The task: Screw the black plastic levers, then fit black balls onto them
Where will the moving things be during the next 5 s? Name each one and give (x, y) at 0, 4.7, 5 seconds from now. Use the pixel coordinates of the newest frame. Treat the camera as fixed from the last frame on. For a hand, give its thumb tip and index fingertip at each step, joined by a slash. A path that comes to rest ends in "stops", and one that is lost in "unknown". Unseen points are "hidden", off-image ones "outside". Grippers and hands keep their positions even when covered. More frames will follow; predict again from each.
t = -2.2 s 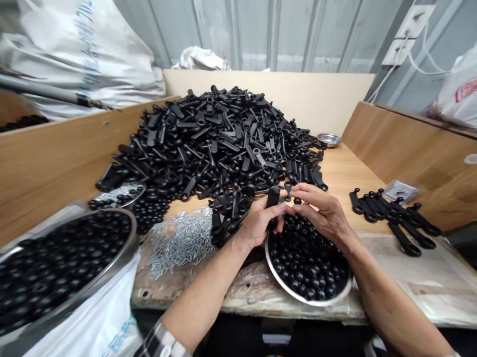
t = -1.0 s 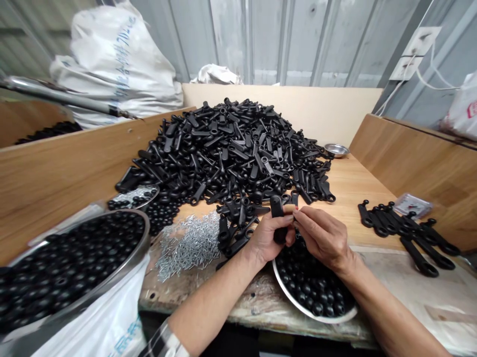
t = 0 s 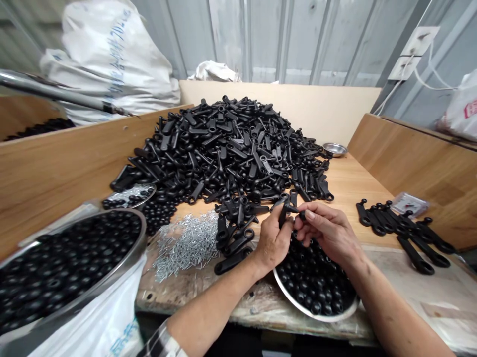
black plastic lever: (284, 213) hidden (412, 249)
black plastic lever: hidden (270, 219) (273, 209)
left hand: (293, 217)/(295, 215) (277, 211)/(272, 199) (276, 201)/(273, 195)

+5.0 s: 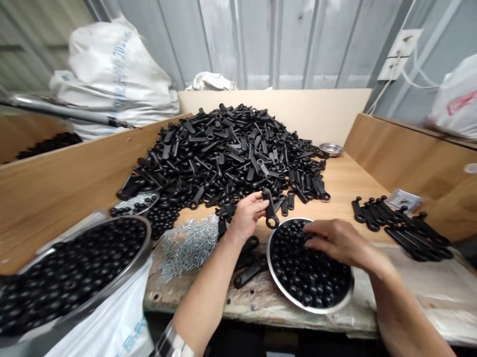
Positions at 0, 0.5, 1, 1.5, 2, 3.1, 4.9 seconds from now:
black plastic lever: (270, 209) (263, 212) (278, 220) (286, 219) (290, 222) (289, 218) hidden
left hand: (271, 202)/(269, 196) (268, 201)/(271, 198) (281, 207)/(285, 206) (292, 220)/(297, 219) (290, 224)/(295, 218) (291, 221)/(292, 207) unknown
right hand: (311, 240)/(310, 239) (295, 254)/(287, 251) (301, 232)/(295, 222) (300, 223)/(294, 220) (299, 224)/(293, 223) (300, 214)/(296, 223) (370, 234)/(370, 231)

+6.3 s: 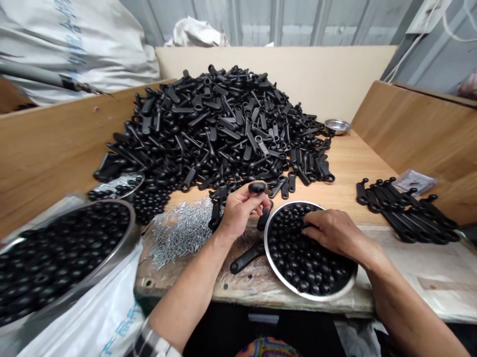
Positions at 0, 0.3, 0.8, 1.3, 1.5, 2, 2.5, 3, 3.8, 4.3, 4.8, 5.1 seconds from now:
black plastic lever: (259, 196) (267, 201) (258, 201) (276, 213) (278, 213) (306, 199) (290, 205) (295, 207) (302, 206) (376, 179) (378, 207) (378, 218)
small black ball: hidden hidden (315, 214) (311, 217) (311, 219) (330, 202) (312, 206) (310, 208) (313, 207) (383, 180) hidden hidden
left hand: (264, 197)/(267, 192) (263, 209)/(271, 197) (267, 205)/(263, 189) (290, 222)/(290, 216) (286, 219)/(288, 222) (312, 207)/(310, 209) (301, 211)/(299, 212) (296, 210)/(300, 207) (294, 212)/(295, 196) (299, 212)/(290, 185) (250, 241)/(246, 231) (252, 252)/(250, 249)
right hand: (309, 228)/(311, 231) (307, 217)/(299, 215) (318, 219)/(310, 210) (313, 223)/(307, 213) (312, 225)/(306, 216) (335, 206)/(324, 197) (315, 206)/(306, 203) (312, 207)/(306, 208) (316, 203)/(313, 209) (382, 179)/(369, 188) unknown

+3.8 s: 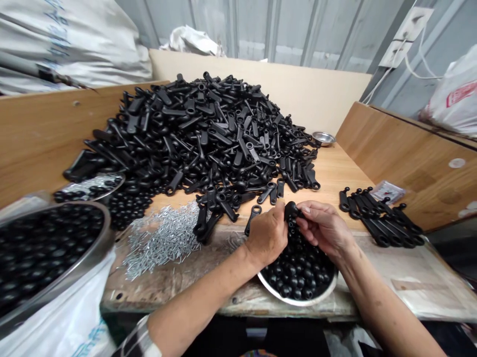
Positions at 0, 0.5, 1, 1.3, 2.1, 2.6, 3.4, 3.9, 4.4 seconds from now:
black plastic lever: (289, 211) (351, 188) (356, 214) (357, 225) (362, 236) stops
black plastic lever: hidden hidden (242, 269) (243, 261) (258, 210) (268, 214) (276, 216) (284, 220) (250, 214)
small black ball: (300, 212) (361, 188) hidden hidden hidden hidden hidden hidden hidden
left hand: (281, 218)/(283, 202) (286, 217)/(278, 191) (237, 247)/(233, 237) (238, 258)/(236, 256) (250, 220)/(245, 218) (272, 202)/(277, 212) (279, 219)/(283, 208) (281, 221)/(283, 208) (272, 208)/(272, 218)
right hand: (302, 209)/(299, 215) (359, 187)/(349, 195) unknown

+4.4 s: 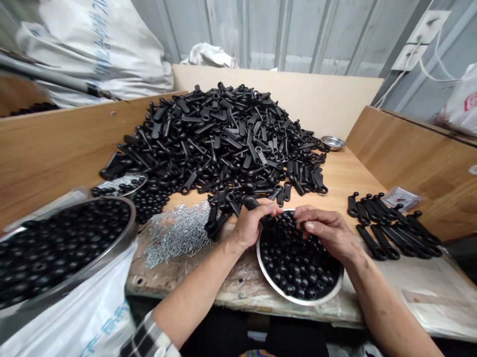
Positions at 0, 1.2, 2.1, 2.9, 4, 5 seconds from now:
black plastic lever: (256, 210) (269, 212) (282, 220) (289, 222) (284, 213) (243, 194)
small black ball: (303, 226) (295, 221) (298, 221) (297, 222) (304, 219) hidden
left hand: (277, 208)/(277, 217) (289, 219)/(288, 222) (285, 224)/(290, 219) (284, 221)/(284, 212) (289, 220)/(292, 217) (244, 203)/(246, 194)
right hand: (304, 227)/(299, 226) (292, 227)/(287, 218) (297, 220)/(290, 220) (298, 217)/(294, 222) (317, 206)/(307, 208) (308, 206)/(309, 196)

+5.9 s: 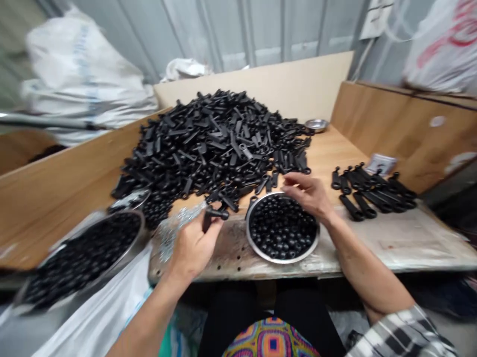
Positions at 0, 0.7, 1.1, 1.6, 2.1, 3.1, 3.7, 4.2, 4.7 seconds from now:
black plastic lever: hidden (287, 174) (340, 198) (341, 201) (341, 197) (328, 193) stops
right hand: (284, 188)/(282, 182) (289, 195)/(286, 184) (336, 193)/(334, 188) (344, 201)/(342, 196) (332, 190)/(337, 188) (267, 227)/(273, 225) stops

